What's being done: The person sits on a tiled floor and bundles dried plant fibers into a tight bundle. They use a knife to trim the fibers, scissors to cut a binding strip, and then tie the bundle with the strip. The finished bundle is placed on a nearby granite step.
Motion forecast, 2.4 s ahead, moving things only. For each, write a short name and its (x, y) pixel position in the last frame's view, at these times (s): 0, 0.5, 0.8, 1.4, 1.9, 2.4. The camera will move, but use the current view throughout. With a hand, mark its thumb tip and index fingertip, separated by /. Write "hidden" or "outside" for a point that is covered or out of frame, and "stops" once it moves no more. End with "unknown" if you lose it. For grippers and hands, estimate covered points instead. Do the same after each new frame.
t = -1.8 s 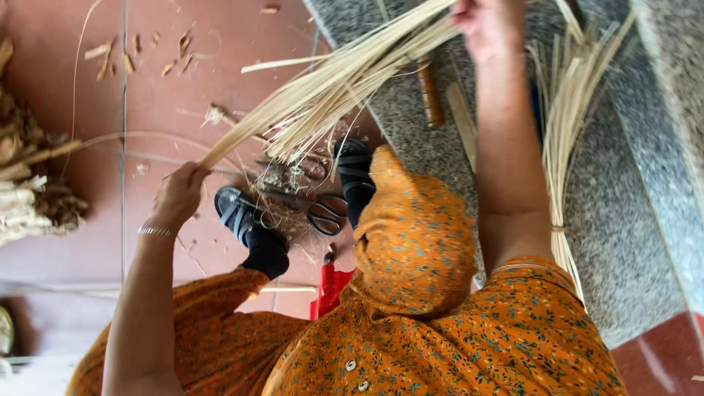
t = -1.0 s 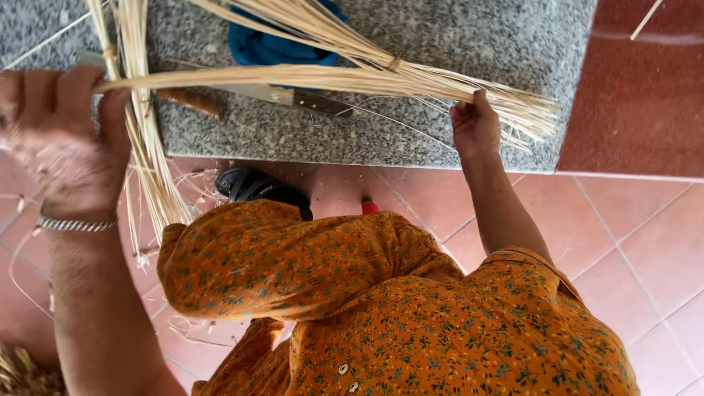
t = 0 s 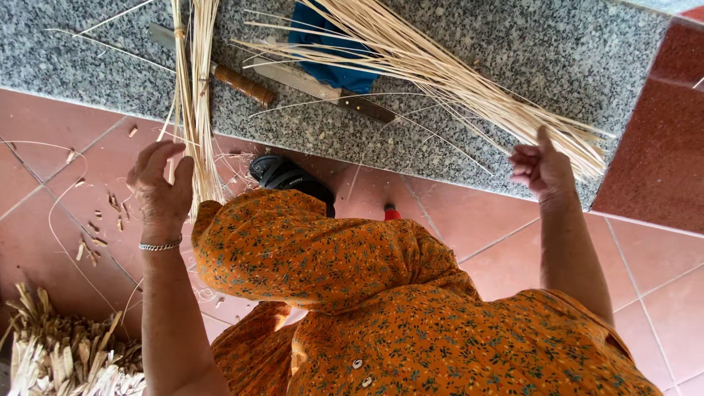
large bundle of long pale fibers: (445, 72) (445, 72) (460, 54) outside (461, 30) (406, 38)
tied bundle of pale fibers: (196, 66) (196, 66) (196, 66) (196, 66) (196, 66) (222, 76)
left hand: (189, 160)/(182, 148) (185, 186)/(180, 175) (198, 185)/(191, 175) (222, 192)/(218, 184) (231, 146)/(182, 127) (238, 114)/(214, 103)
right hand: (542, 128)/(525, 145) (439, 108)/(472, 31) (462, 68)/(466, 55) outside (452, 58)/(482, 37) (378, 86)/(376, 61)

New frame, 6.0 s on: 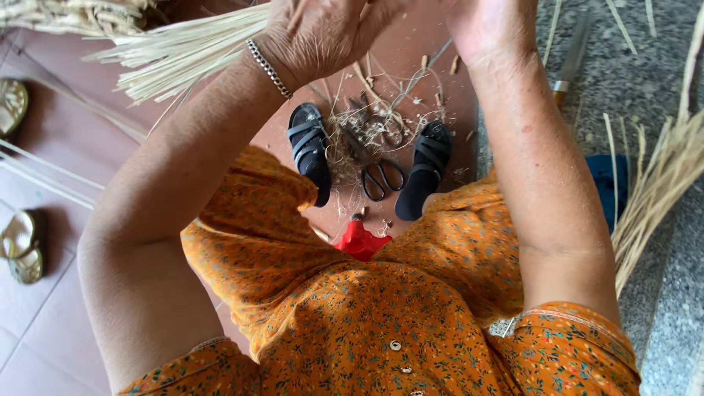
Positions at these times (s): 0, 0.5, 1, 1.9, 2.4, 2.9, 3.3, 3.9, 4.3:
tied bundle of pale fibers: hidden (142, 120) (284, 13) (363, 18) outside (367, 42) (351, 17) (377, 52) outside
brown binding strip: (367, 84) (367, 84) (371, 67) outside outside (376, 42) (335, 17) (381, 55) outside

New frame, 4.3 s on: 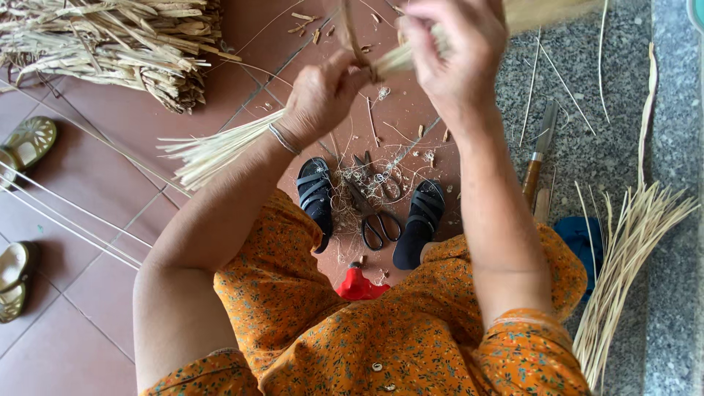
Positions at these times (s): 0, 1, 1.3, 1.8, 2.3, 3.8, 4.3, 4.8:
tied bundle of pale fibers: (380, 68) (384, 104) (391, 110) (378, 74) (381, 83) (429, 97) (433, 101) (427, 95)
brown binding strip: (365, 64) (387, 99) (391, 112) (373, 75) (382, 85) (404, 100) (407, 107) (407, 92)
left hand: (369, 73)/(366, 70) (375, 107)/(371, 97) (376, 113)/(388, 104) (365, 70)/(364, 82) (377, 92)/(376, 75) (387, 106)/(399, 56) (384, 123)/(381, 124) (386, 91)/(381, 83)
right hand: (404, 35)/(409, 27) (380, 73)/(384, 80) (387, 98)/(391, 89) (375, 104)/(381, 89) (387, 101)/(383, 115) (418, 98)/(425, 82) (415, 106)/(423, 87) (418, 87)/(422, 78)

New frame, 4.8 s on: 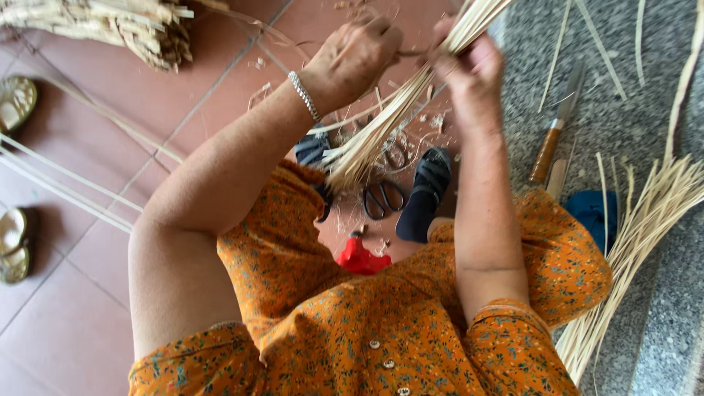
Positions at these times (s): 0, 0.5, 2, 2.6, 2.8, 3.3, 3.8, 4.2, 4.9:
tied bundle of pale fibers: (442, 57) (436, 64) (436, 51) (296, 76) (261, 82) (361, 43) (386, 17) (403, 26) (426, 49)
brown binding strip: (418, 54) (418, 56) (432, 48) hidden hidden hidden (414, 1) (427, 15) (440, 46)
large black-handled scissors: (376, 191) (376, 191) (376, 191) (376, 191) (376, 191) (379, 182) (428, 183) (428, 154) (410, 128)
left hand: (395, 52)/(390, 42) (390, 35)/(390, 29) (403, 73)/(405, 68) unknown
right hand: (433, 48)/(437, 37) (431, 60)/(436, 37) (450, 46)/(446, 22) (399, 100)/(401, 101) (370, 191)/(377, 187) (384, 201)/(388, 186) (419, 189)/(423, 171) (442, 162)/(398, 148) (436, 135)/(386, 150)

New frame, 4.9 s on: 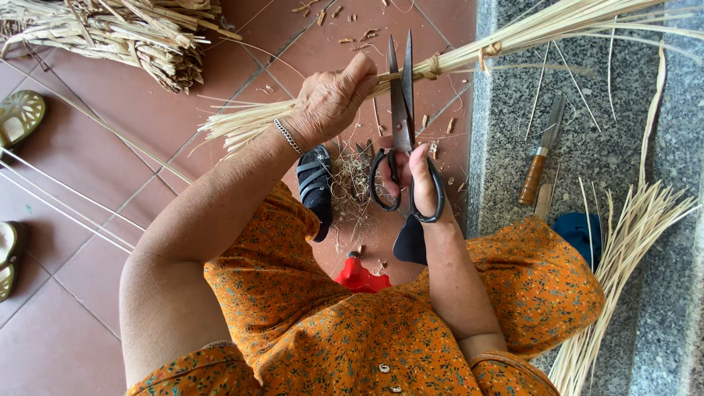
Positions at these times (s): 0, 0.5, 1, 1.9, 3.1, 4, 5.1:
tied bundle of pale fibers: (418, 70) (406, 59) (387, 54) (418, 116) (409, 125) (400, 128) (363, 108)
brown binding strip: (431, 67) (408, 59) (393, 52) (415, 116) (405, 123) (397, 128) (366, 108)
large black-handled scissors: (404, 141) (408, 138) (368, 193) (369, 200) stops
left hand: (374, 79)/(365, 75) (354, 56)/(345, 52) (348, 80)/(345, 70) (404, 119)/(422, 80) (382, 109)/(387, 108) (390, 114)/(380, 117) (361, 113)/(365, 99)
right hand: (430, 150)/(383, 166) (409, 154)/(383, 164) (362, 211)/(378, 191) (419, 128)/(428, 108) (408, 130)/(413, 118) (413, 128)/(407, 122) (407, 105)/(407, 91)

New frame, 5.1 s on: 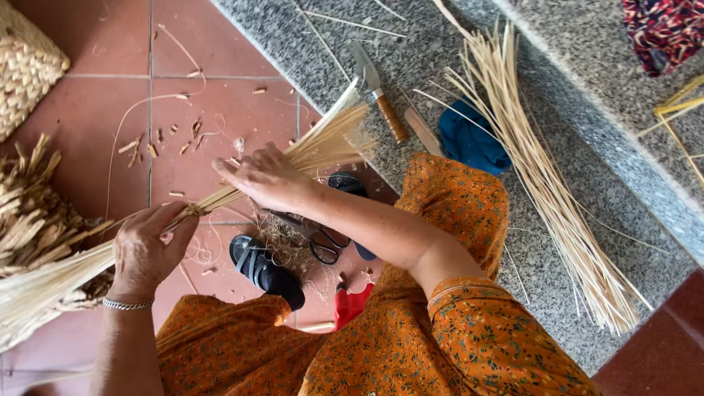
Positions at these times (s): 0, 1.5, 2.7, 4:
large bundle of long pale fibers: (544, 181) (544, 181) (552, 199) (251, 179)
tied bundle of pale fibers: (192, 211) (479, 190) stops
left hand: (194, 216)/(187, 205) (212, 199)/(204, 158) (224, 188)/(223, 160) (225, 233)/(217, 224)
right hand: (233, 167)/(221, 160) (559, 120)/(584, 95) (528, 207)/(538, 197) (287, 193)/(279, 178)

